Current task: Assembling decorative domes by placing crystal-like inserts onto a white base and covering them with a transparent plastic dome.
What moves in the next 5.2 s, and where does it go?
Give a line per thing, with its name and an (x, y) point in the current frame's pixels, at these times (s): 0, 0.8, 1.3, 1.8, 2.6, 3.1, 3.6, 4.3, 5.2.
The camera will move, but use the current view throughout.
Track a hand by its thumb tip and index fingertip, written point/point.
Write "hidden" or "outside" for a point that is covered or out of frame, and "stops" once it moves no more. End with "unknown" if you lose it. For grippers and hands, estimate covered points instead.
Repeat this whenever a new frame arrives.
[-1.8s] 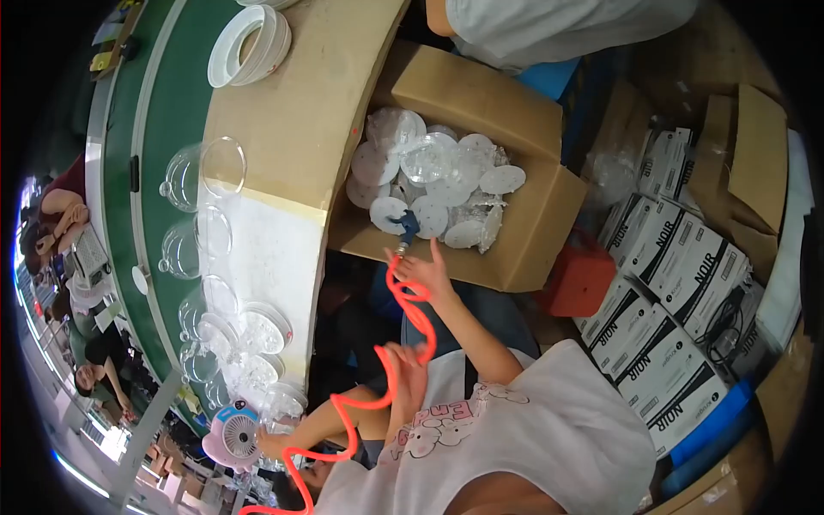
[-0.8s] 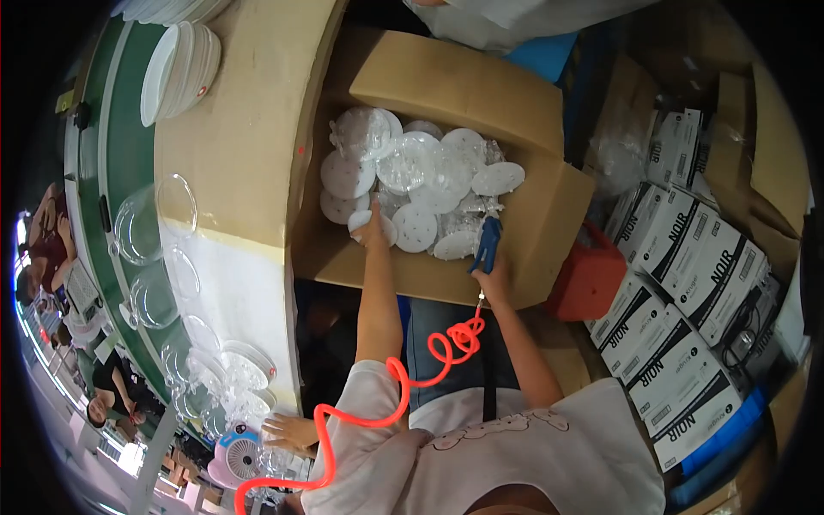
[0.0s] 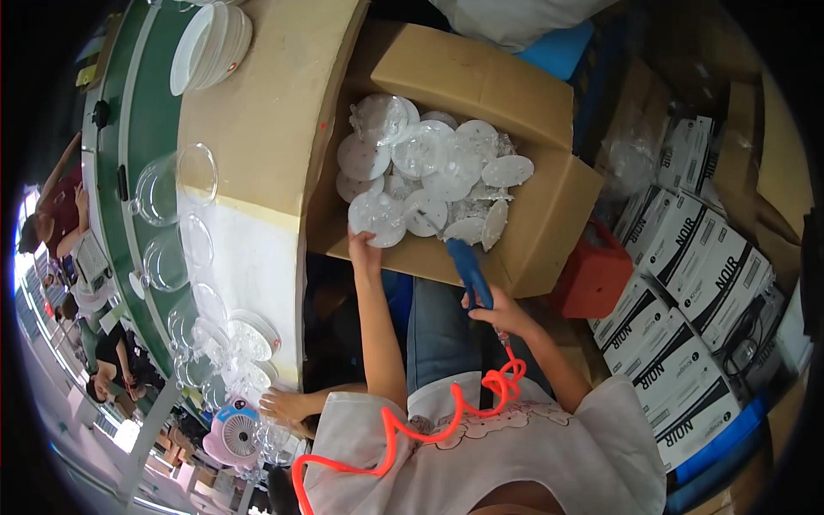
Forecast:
blue air blow gun with orange coiled hose: (469, 272) (477, 280) (497, 291) (497, 285) (505, 297) (521, 297) (543, 307) (514, 307) (484, 283)
crystal insert on white disc: (377, 219) (401, 205) (399, 208) (415, 212) (238, 241) (233, 230) (237, 235) stops
crystal insert on white disc: (494, 223) (494, 223) (494, 223) (494, 223) (494, 223) (494, 223) (488, 209) (424, 205) (419, 215)
left hand: (372, 235)/(361, 207) (369, 206)/(385, 194) (363, 210)/(383, 194) (382, 206)/(401, 197) (204, 256)/(215, 236) (204, 281)/(210, 267) (498, 229)/(507, 214) (402, 200)/(416, 188) (393, 210)/(413, 197)
right hand: (470, 312)/(463, 285) (486, 312)/(489, 293) (502, 322)/(504, 304) (505, 316)/(505, 299) (505, 330)/(504, 309) (519, 331)/(519, 311) (537, 337)/(542, 323) (516, 338)/(518, 320) (494, 308)/(497, 293)

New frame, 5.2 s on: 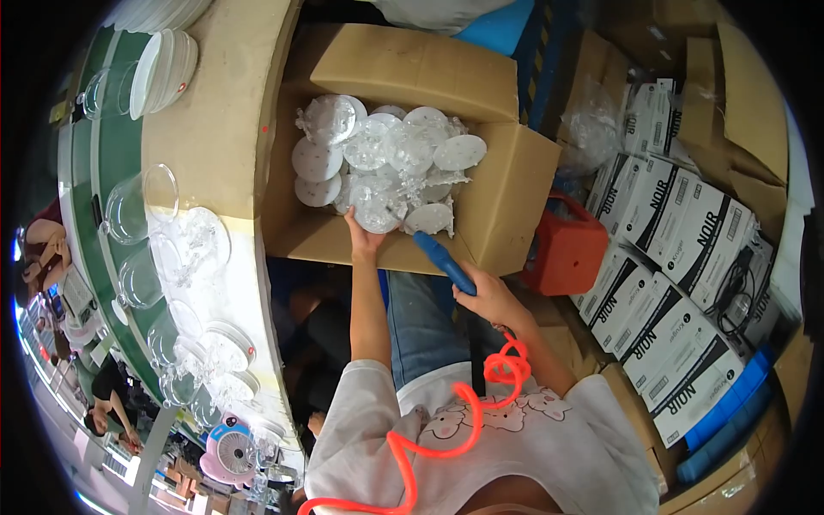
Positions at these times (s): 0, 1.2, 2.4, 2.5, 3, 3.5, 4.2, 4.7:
blue air blow gun with orange coiled hose: (444, 263) (443, 274) (487, 269) (487, 269) (496, 259) (466, 273) (444, 258) (471, 246)
crystal insert on white disc: (379, 206) (362, 206) (210, 160) stops
crystal insert on white disc: hidden (402, 152) (402, 152) (402, 152) (415, 151) (384, 187) (381, 194) (380, 198)
left hand: (351, 204)/(371, 190) (335, 214)/(355, 194) (215, 205)/(217, 192) (231, 209)/(232, 198) (386, 153)/(399, 149) (355, 191)/(372, 175) unknown
right hand: (457, 287)/(459, 272) (457, 303)/(459, 284) (492, 305)/(485, 283) (493, 305)/(486, 282) (497, 296)/(491, 273) (477, 300)/(480, 283) (465, 284)/(467, 268) (474, 279)/(478, 265)

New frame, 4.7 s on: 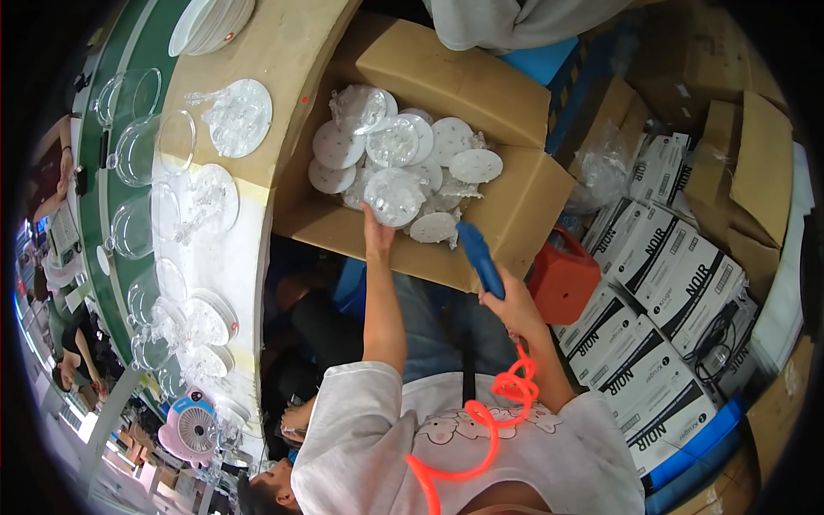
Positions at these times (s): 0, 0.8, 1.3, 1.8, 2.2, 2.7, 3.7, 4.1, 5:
blue air blow gun with orange coiled hose: (480, 259) (469, 270) (501, 276) (486, 277) (496, 278) (498, 287) (472, 284) (475, 267) (462, 277)
crystal insert on white disc: (394, 197) (387, 199) (256, 276) (230, 260) stops
crystal insert on white disc: (434, 228) (434, 228) (434, 228) (434, 228) (434, 228) (437, 229) (413, 187) (406, 197) (399, 201)
left hand: (361, 202)/(379, 189) (355, 205)/(373, 191) (224, 300)/(229, 276) (220, 306)/(217, 297) (378, 224)/(355, 208) (428, 204)/(427, 228) (388, 186)/(405, 177) (373, 191)/(399, 183) (366, 199)/(391, 187)
right hand: (479, 291)/(483, 278) (480, 301)/(479, 288) (503, 311)/(496, 291) (490, 312)/(482, 294) (496, 312)/(489, 293) (495, 321)/(491, 301) (478, 313)/(481, 301) (486, 296)/(485, 280) (471, 303)/(473, 289)

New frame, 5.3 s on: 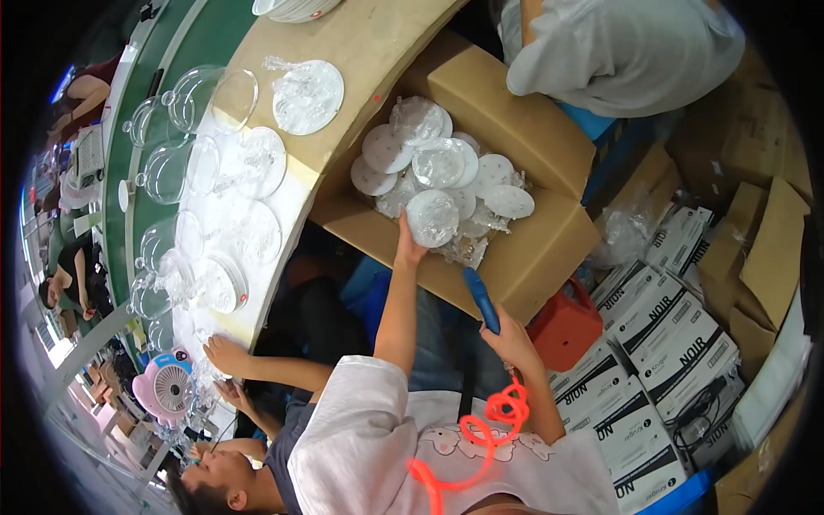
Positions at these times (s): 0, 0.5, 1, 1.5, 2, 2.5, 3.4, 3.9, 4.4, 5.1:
blue air blow gun with orange coiled hose: (482, 300) (502, 314) (499, 318) (491, 317) (498, 317) (488, 311) (479, 301) (490, 292) (485, 302) (506, 314)
crystal insert on white disc: (433, 218) (392, 43) (379, 30) (382, 41) stops
crystal insert on white disc: (438, 164) (438, 164) (438, 164) (438, 164) (442, 164) (441, 166) (437, 222) (434, 219) (433, 217) (406, 218)
left hand: (402, 209)/(429, 202) (344, 52)/(381, 20) (337, 51)/(348, 53) (418, 97)/(380, 78) (415, 172)/(419, 174) (429, 170)/(424, 160) (433, 220)/(431, 211) (430, 221)/(429, 212) (428, 219)/(427, 211) (387, 220)/(387, 205)
right hand: (486, 329)/(491, 315) (499, 345)/(498, 328) (492, 349)/(493, 330) (486, 348)/(486, 330) (490, 346)/(491, 328) (481, 340)/(485, 323) (482, 330)/(487, 315) (489, 320)/(495, 309) (484, 328)/(489, 315) (500, 345)/(499, 327)

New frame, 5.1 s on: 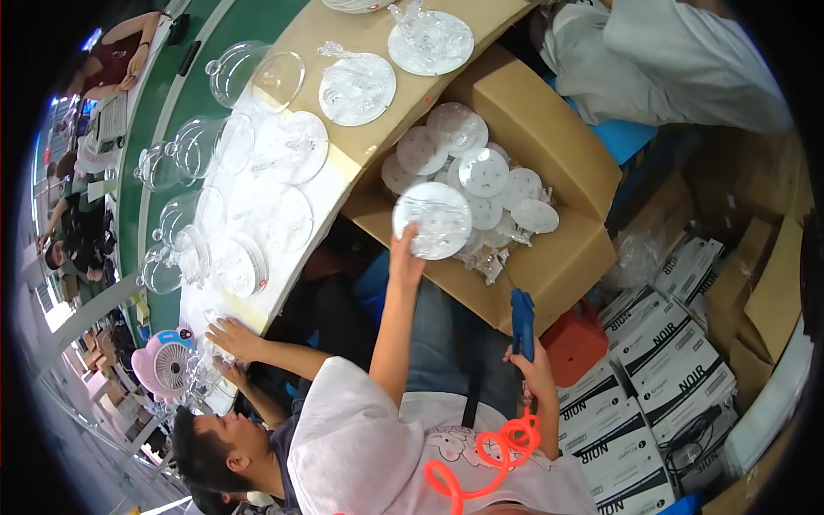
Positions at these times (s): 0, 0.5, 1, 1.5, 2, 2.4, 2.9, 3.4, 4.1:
blue air blow gun with orange coiled hose: (523, 323) (506, 326) (506, 324) (513, 332) (516, 324) (512, 320) (515, 315) (502, 293) (532, 282)
crystal insert on white disc: (433, 220) (337, 161) (324, 147) stops
crystal insert on white disc: (483, 173) (483, 173) (483, 173) (482, 171) (475, 177) (482, 175) (467, 178) (448, 206) (412, 230)
left hand: (414, 220)/(414, 206) (313, 171)/(303, 175) (318, 179)/(293, 183) (512, 193)/(485, 152) (496, 181)/(469, 154) (494, 156)/(453, 183) (491, 158)/(451, 181) (427, 193)/(447, 186) (383, 234)/(405, 212)
right hand: (514, 353)/(515, 336) (501, 355)/(500, 336) (498, 353)/(498, 336) (502, 358)/(505, 342) (505, 349)/(509, 332) (504, 347)/(507, 328) (510, 344)/(513, 324) (505, 327)/(503, 309) (528, 296)/(518, 292)

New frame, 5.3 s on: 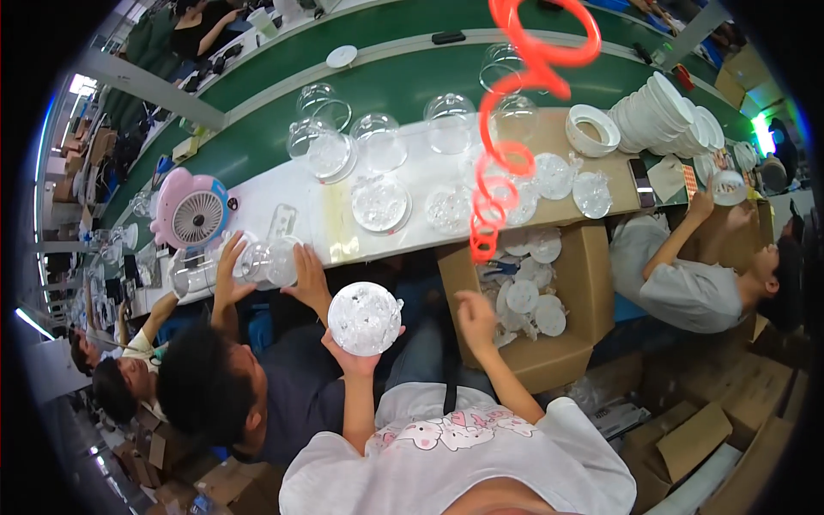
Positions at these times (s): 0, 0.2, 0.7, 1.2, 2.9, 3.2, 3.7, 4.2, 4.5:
crystal insert on white disc: (364, 318) (361, 322) (352, 312) (352, 300) (323, 303) (319, 296) (283, 239) (290, 240) (313, 241)
white plastic base ring: (591, 129) (591, 129) (591, 129) (592, 131) (272, 271) (272, 271) (299, 259) (299, 256) (292, 252)
left hand: (330, 326)/(356, 292) (324, 330)/(351, 296) (305, 325)/(345, 284) (307, 324)/(328, 282) (290, 337)/(305, 290) (291, 317)/(308, 274) (313, 270)/(306, 271) (300, 260)/(307, 255) (288, 267)/(297, 243)
right hand: (470, 306)/(467, 297) (478, 357)/(478, 342) (529, 296)/(533, 296) (590, 142)/(589, 140) (349, 336)/(311, 272) (351, 295)/(317, 298) (296, 221)/(290, 214) (314, 211)/(304, 217) (298, 215)/(274, 217)

